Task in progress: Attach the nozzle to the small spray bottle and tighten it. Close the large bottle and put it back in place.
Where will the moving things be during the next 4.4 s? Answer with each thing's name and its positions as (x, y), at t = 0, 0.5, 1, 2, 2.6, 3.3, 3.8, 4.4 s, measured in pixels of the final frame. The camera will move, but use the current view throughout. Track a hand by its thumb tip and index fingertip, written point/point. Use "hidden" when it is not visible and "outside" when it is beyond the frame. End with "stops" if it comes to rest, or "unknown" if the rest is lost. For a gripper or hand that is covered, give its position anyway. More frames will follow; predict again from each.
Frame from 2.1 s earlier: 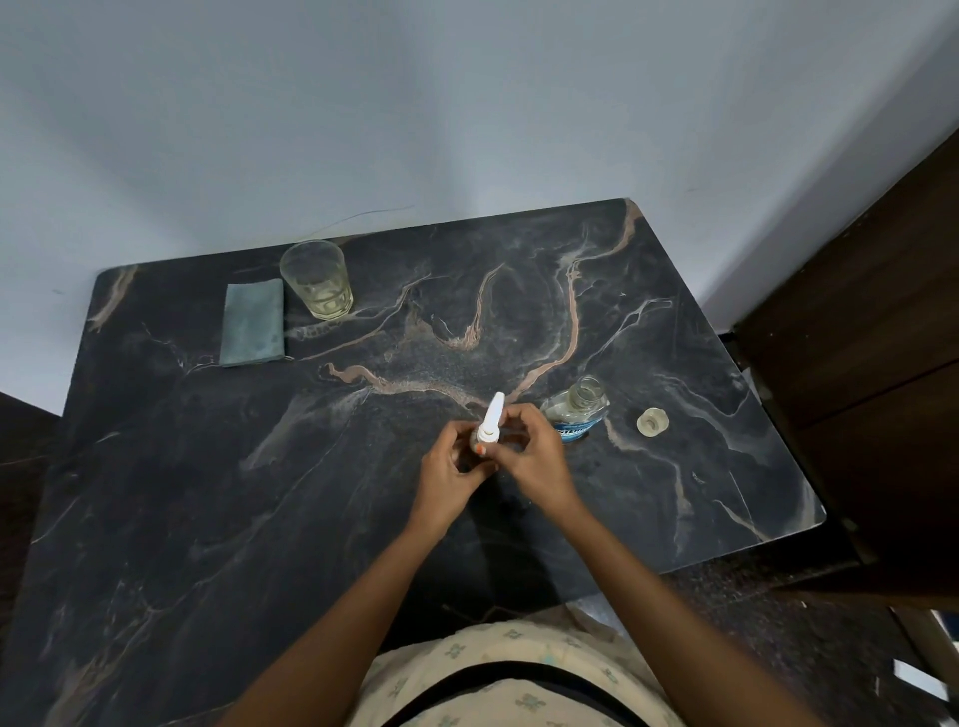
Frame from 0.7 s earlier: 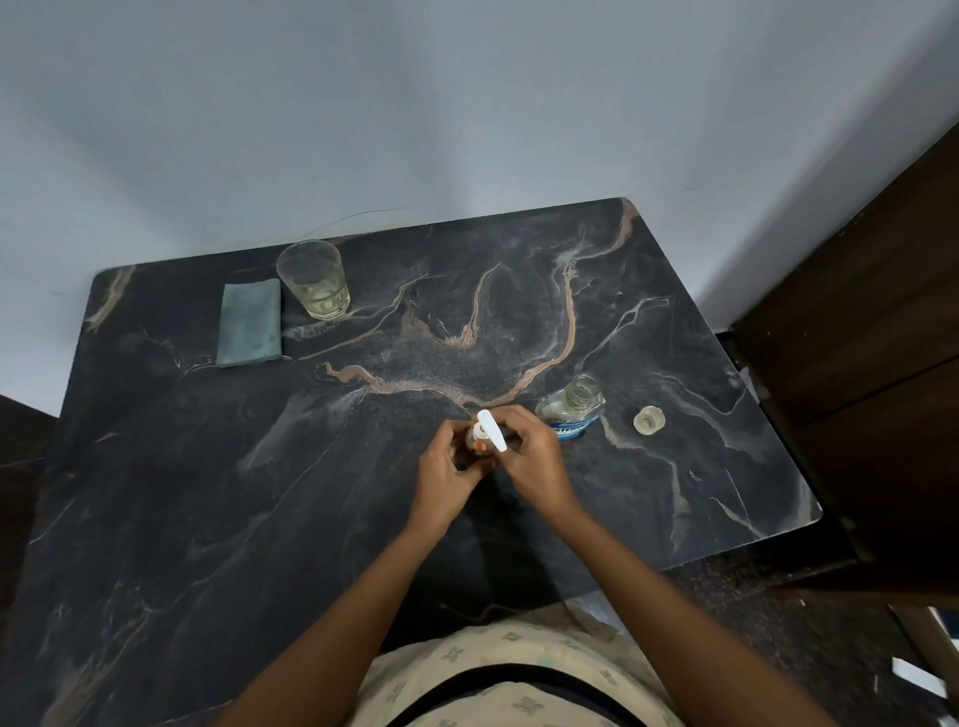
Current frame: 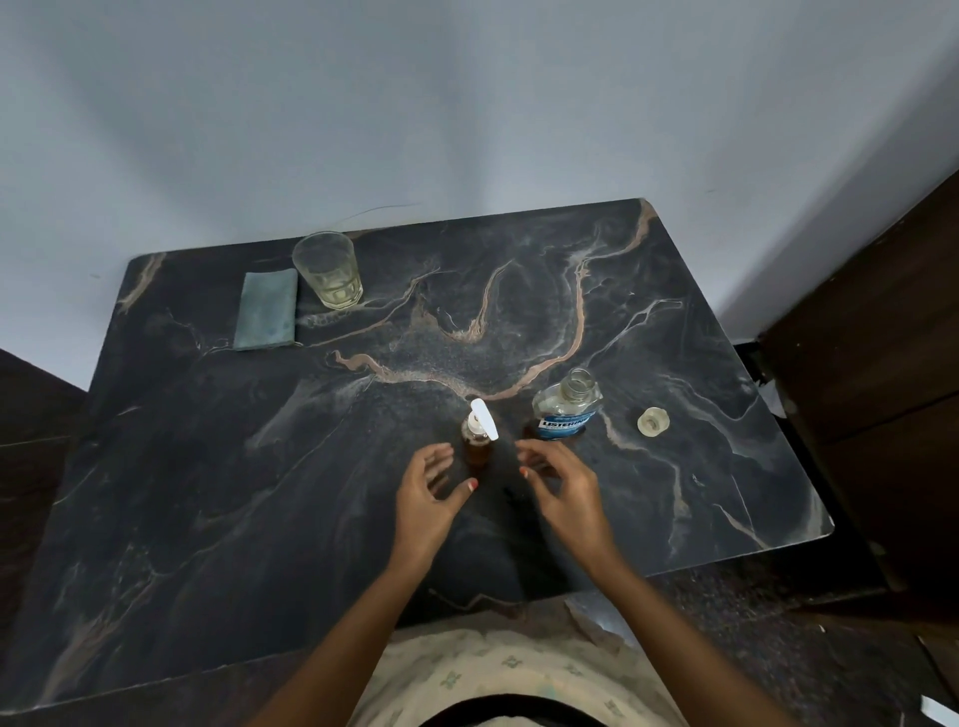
translucent bottle cap: (653, 423) (653, 423) (654, 423) (591, 373) (584, 379) stops
left hand: (474, 484)/(454, 449) (565, 476)/(536, 425) (574, 425)/(553, 378) (578, 423)/(557, 378) (583, 421)/(564, 376) (583, 421)/(563, 378) (579, 422)/(563, 380) (576, 423)/(561, 386)
right hand: (525, 472)/(516, 442) (619, 462)/(615, 438) (645, 438)/(658, 407) (594, 392)/(572, 352) (583, 384)/(555, 360) (571, 384)/(563, 352) (588, 385)/(557, 361) (580, 393)/(564, 361)

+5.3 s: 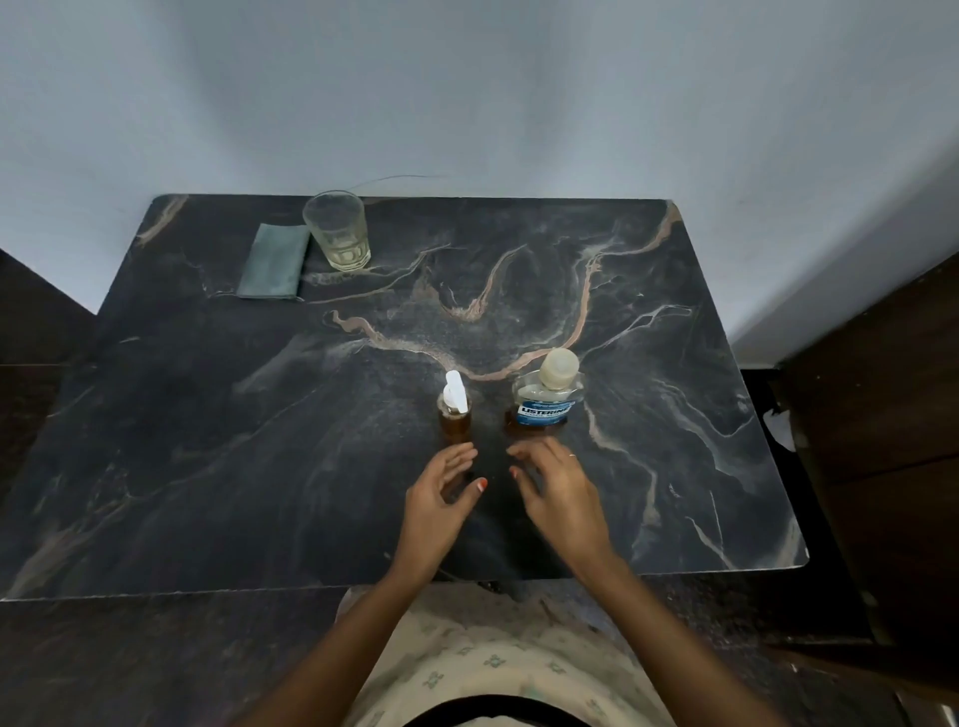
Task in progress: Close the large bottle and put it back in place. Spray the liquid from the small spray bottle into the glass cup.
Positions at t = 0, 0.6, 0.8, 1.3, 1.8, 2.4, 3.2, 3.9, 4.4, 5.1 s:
clear glass cup: (339, 232) (339, 232) (339, 232) (340, 226) (342, 229) (323, 317) (360, 416) stops
left hand: (484, 483)/(475, 446) (348, 413)/(336, 382) (320, 364)/(306, 332) (329, 256)/(304, 222) (338, 258)/(327, 214) (324, 360)/(307, 297) (355, 468)/(345, 396) (373, 461)/(347, 384) stops
right hand: (516, 469)/(509, 449) (370, 427)/(374, 395) (346, 371)/(360, 338) (328, 261)/(370, 222) (325, 251)/(362, 214) (305, 345)/(337, 298) (344, 455)/(379, 396) (368, 459)/(401, 398) (448, 449)/(468, 398) (444, 442)/(444, 396)

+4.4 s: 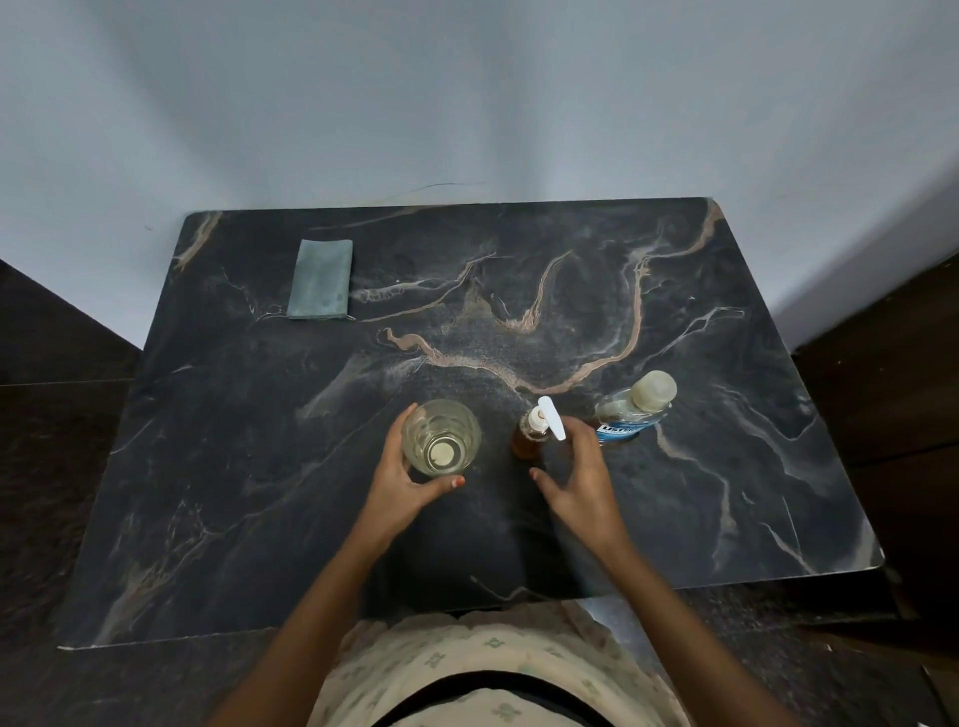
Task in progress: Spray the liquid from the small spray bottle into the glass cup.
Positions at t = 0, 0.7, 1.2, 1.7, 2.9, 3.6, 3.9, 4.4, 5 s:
small spray bottle with white nozzle: (535, 429) (535, 433) (524, 450) (516, 449) (487, 457) (488, 467) (495, 473) stops
right hand: (531, 472)/(548, 419) (525, 464)/(521, 417) (494, 454)/(530, 435) (488, 465)/(514, 405) (471, 465)/(473, 403) (477, 474)/(466, 413) (480, 481)/(474, 437) (491, 485)/(484, 438) (488, 479)/(481, 425)

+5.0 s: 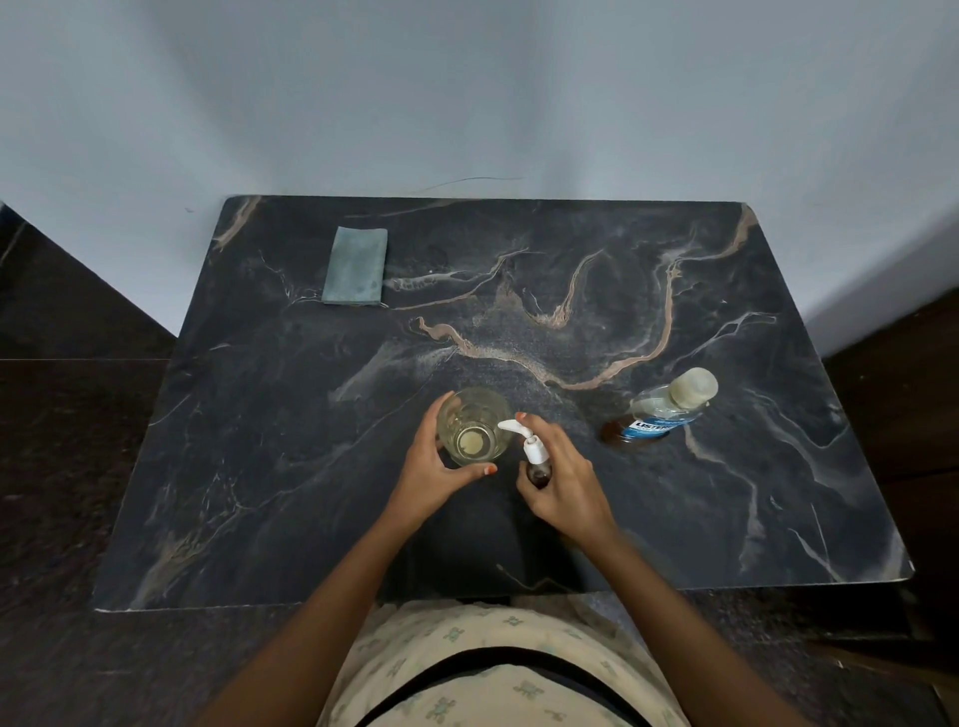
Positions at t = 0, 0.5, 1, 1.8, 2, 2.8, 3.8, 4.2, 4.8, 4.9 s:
small spray bottle with white nozzle: (536, 459) (536, 457) (537, 457) (539, 456) (538, 460) (538, 454) (557, 425) (563, 436) stops
right hand: (521, 468)/(517, 414) (519, 467)/(515, 411) (520, 465)/(518, 412) (522, 465)/(517, 411) (519, 468)/(518, 420) (516, 461)/(521, 396) (520, 436)/(536, 395) (528, 446)/(549, 404) (525, 449)/(571, 428) (527, 448)/(569, 430)

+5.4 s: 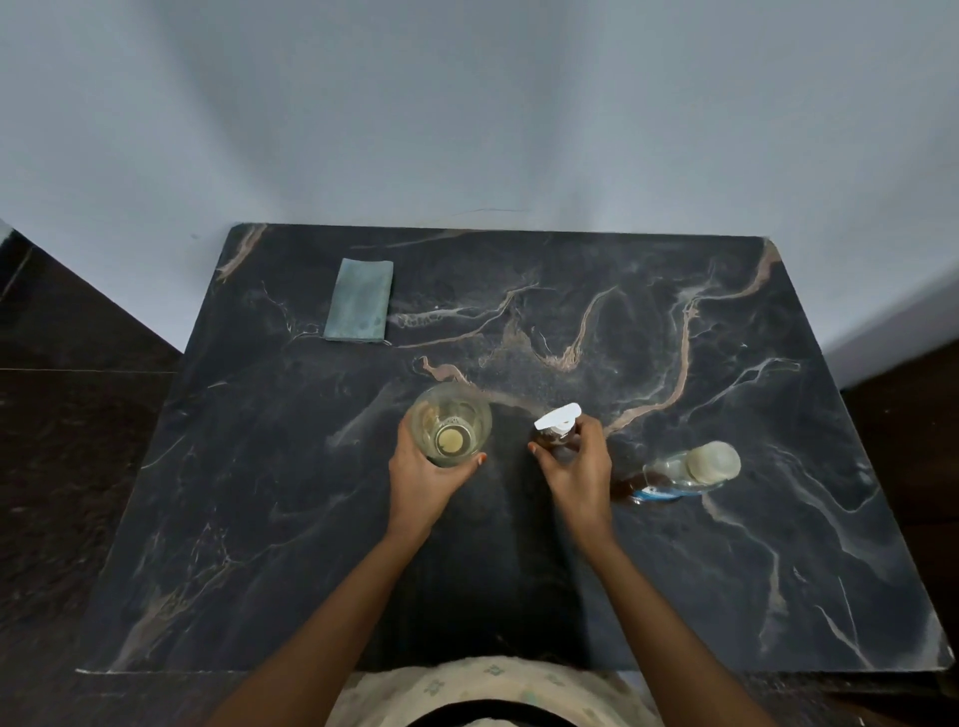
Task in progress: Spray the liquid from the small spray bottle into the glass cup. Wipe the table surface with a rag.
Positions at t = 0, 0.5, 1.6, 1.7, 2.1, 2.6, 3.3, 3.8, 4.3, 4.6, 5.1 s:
small spray bottle with white nozzle: (556, 430) (530, 312) (517, 270) stops
large Listerine bottle: (667, 478) (667, 478) (667, 478) (667, 478) (667, 478) (667, 478) (677, 479) (665, 422) (630, 307) (620, 279) (615, 274)
translucent bottle cap: (713, 463) (713, 463) (713, 463) (713, 463) (713, 463) (713, 463) (713, 461) (696, 397) (656, 268) (642, 238) (637, 229)
clear glass cup: (450, 424) (432, 310) (427, 269) stops
left hand: (486, 459)/(434, 405) (464, 337)/(414, 299) (460, 292)/(405, 261) (460, 293)/(403, 261) (452, 337)/(407, 299) (525, 460)/(510, 403) (646, 500)/(647, 453) (638, 438)/(635, 406) (615, 319)/(608, 293) (605, 289)/(598, 266) (603, 280)/(592, 258)
right hand: (530, 450)/(552, 419) (524, 336)/(538, 297) (516, 299)/(525, 256) (513, 301)/(529, 258) (528, 337)/(540, 301) (549, 452)/(551, 429) (666, 506)/(690, 463) (647, 441)/(671, 404) (622, 325)/(638, 301) (616, 297)/(633, 275) (613, 290)/(630, 266)

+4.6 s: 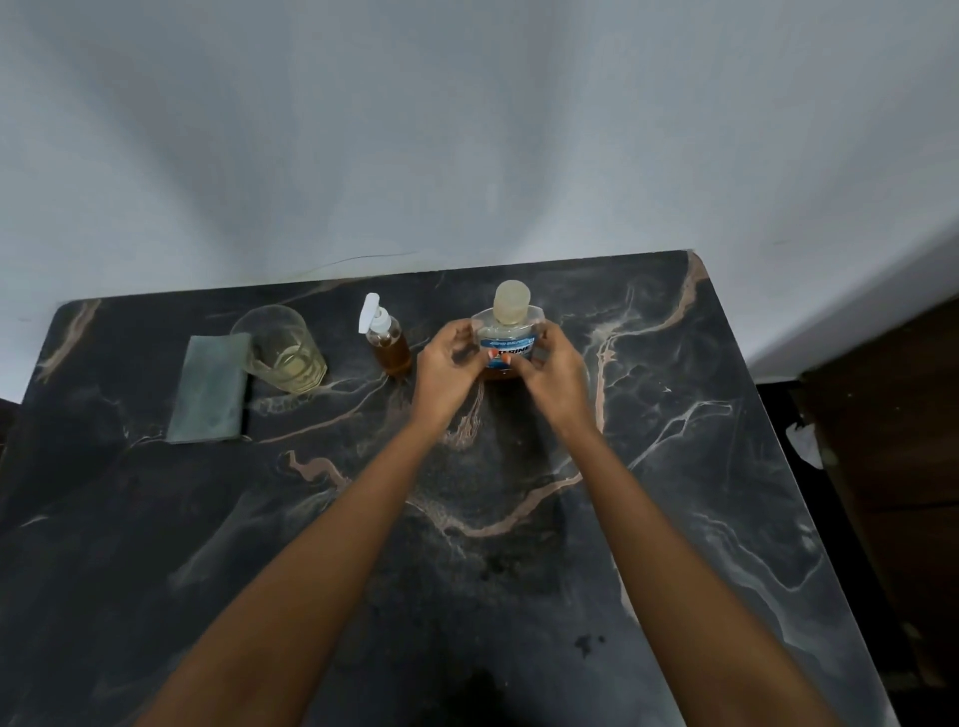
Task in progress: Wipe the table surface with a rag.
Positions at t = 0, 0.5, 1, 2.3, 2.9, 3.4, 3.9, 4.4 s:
folded grey-green rag: (210, 388) (210, 388) (210, 388) (212, 379) (217, 388) (228, 476) (344, 642) (426, 704)
left hand: (490, 352)/(481, 324) (489, 340)/(475, 312) (468, 390)/(456, 357) (190, 395)/(171, 380) (198, 394)/(187, 383) (205, 482)/(203, 465) (313, 654)/(317, 633) (386, 718)/(380, 682)
right hand: (506, 358)/(526, 326) (504, 348)/(525, 314) (501, 401)/(524, 364) (220, 404)/(231, 383) (222, 407)/(222, 388) (245, 496)/(239, 470) (361, 670)/(356, 659) outside/(452, 675)

